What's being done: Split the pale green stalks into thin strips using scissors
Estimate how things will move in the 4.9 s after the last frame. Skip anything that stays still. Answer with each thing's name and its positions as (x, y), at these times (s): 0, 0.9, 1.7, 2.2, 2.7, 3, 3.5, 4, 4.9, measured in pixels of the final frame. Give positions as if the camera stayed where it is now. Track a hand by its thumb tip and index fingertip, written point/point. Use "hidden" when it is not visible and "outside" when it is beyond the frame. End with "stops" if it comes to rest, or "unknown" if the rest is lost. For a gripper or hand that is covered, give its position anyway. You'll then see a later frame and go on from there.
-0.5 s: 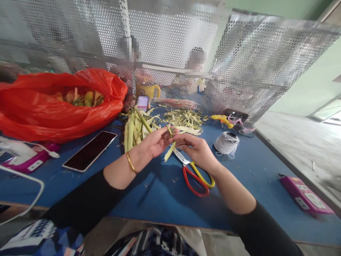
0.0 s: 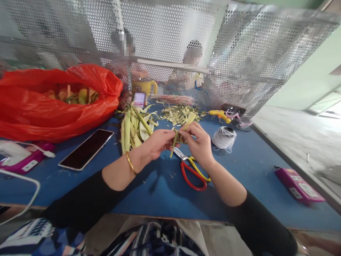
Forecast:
pale green husk strips braid: (177, 134) (181, 136) (180, 135) (181, 137) (181, 137) (181, 137) (183, 142) (188, 148) (181, 140)
left hand: (182, 134)/(180, 138) (187, 141)/(182, 141) (182, 135)/(178, 136) (181, 136)/(179, 136) (183, 138)/(180, 137) (180, 139)/(182, 140) (182, 146)/(182, 150) (186, 153)/(188, 159) (187, 142)/(184, 147)
right hand: (182, 132)/(181, 137) (182, 133)/(185, 138) (187, 139)/(184, 134) (190, 125)/(188, 135) (183, 137)/(186, 146) (181, 136)/(184, 141) (185, 136)/(185, 140) (196, 118)/(198, 126) (187, 123)/(193, 132)

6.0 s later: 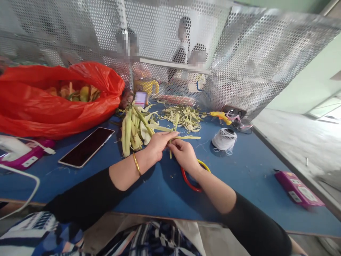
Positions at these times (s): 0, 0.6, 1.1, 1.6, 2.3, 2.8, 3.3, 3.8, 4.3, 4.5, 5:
pale green husk strips braid: (173, 137) (173, 136) (175, 134) (176, 135) (179, 141) (182, 141) (184, 151) (189, 153) (174, 133) stops
left hand: (182, 133)/(177, 136) (180, 132)/(177, 132) (180, 132)/(179, 131) (180, 134)/(181, 135) (186, 141)/(186, 146) (184, 142)/(184, 147) (194, 157)/(187, 163) (194, 156)/(185, 165) (174, 131)/(182, 131) (180, 134)/(183, 132) (179, 130)/(183, 131)
right hand: (169, 144)/(171, 151) (174, 151)/(175, 155) (185, 128)/(186, 132) (187, 128)/(191, 134) (179, 133)/(183, 142) (187, 128)/(189, 136) (175, 141)/(181, 144) (182, 131)/(188, 138) (186, 131)/(187, 140) (174, 138)/(175, 145) (177, 138)/(180, 147)

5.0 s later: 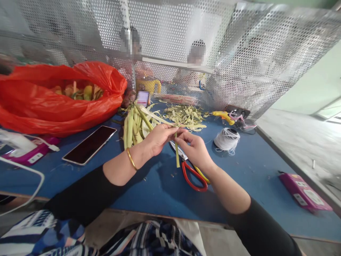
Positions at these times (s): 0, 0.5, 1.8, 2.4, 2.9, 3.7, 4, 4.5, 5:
pale green husk strips braid: (176, 132) (178, 131) (185, 149) (179, 138) (180, 142) (177, 132) (178, 134) (177, 132) (175, 131)
left hand: (181, 129)/(184, 131) (181, 131)/(178, 136) (190, 148)/(184, 156) (182, 132)/(182, 143) (184, 138)/(180, 145) (182, 130)/(180, 130) (187, 132)/(182, 132) (180, 130)/(180, 130) (181, 131)/(178, 132)
right hand: (178, 137)/(182, 146) (184, 132)/(185, 139) (182, 135)/(189, 140) (185, 137)/(185, 142) (184, 142)/(184, 147) (178, 136)/(178, 143) (176, 140)/(179, 149) (176, 140)/(179, 148) (184, 135)/(183, 142)

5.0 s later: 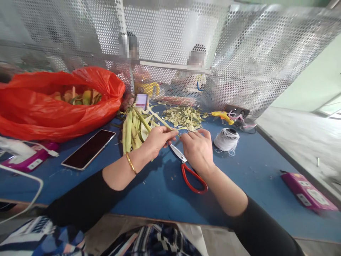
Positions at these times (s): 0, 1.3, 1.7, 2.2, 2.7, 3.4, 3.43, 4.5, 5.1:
pale green husk strips braid: (174, 133) (178, 144) (183, 150) (179, 139) (175, 137) (181, 131) (181, 131) (180, 133) (175, 133)
left hand: (179, 133)/(176, 134) (188, 146)/(179, 150) (191, 152)/(182, 159) (185, 135)/(184, 144) (180, 133)/(180, 137) (165, 122)/(168, 121) (170, 125)/(172, 125) (178, 130)/(182, 133) (175, 127)/(178, 129)
right hand: (182, 136)/(182, 143) (183, 138)/(181, 142) (179, 139)/(184, 143) (192, 128)/(191, 133) (182, 142)/(186, 150) (192, 132)/(187, 134) (191, 132)/(186, 134) (181, 135)/(177, 139) (183, 133)/(182, 143)

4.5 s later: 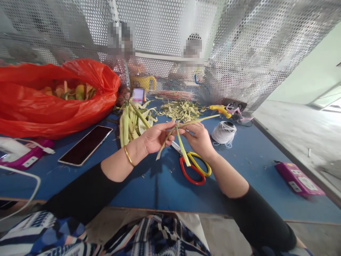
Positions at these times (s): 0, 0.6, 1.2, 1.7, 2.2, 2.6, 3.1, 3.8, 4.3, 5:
pale green husk strips braid: (177, 127) (172, 127) (176, 136) (180, 146) (166, 134) (165, 130) (174, 130) (178, 134) (173, 130) (182, 132)
left hand: (176, 124)/(180, 127) (172, 122)/(176, 123) (181, 132)/(180, 137) (185, 143)/(182, 153) unknown
right hand: (179, 129)/(175, 133) (181, 126)/(180, 137) (182, 128)/(185, 136) (185, 125)/(186, 131) (174, 136)/(176, 143) (170, 139)/(172, 142) (179, 131)/(177, 134) (181, 133)/(179, 133) (177, 134)/(174, 132) (186, 128)/(186, 136)

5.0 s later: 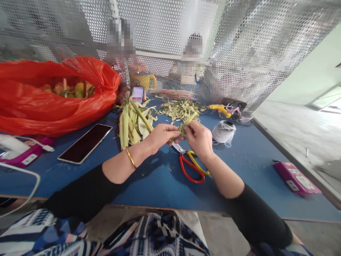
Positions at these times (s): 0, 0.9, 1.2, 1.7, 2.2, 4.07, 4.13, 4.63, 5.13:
pale green husk strips braid: (182, 131) (175, 130) (179, 130) (179, 131) (180, 133) (180, 139) stops
left hand: (182, 135)/(184, 136) (178, 130)/(173, 127) (181, 130)/(176, 129) (182, 132)/(178, 129) (180, 137)/(183, 136) stops
right hand: (186, 127)/(186, 135) (185, 144)/(177, 133) (187, 119)/(187, 126) (183, 134)/(187, 138) (181, 132)/(183, 130) (248, 187)/(248, 168) (256, 188)/(250, 170) (259, 199)/(252, 173) (218, 169)/(216, 146)

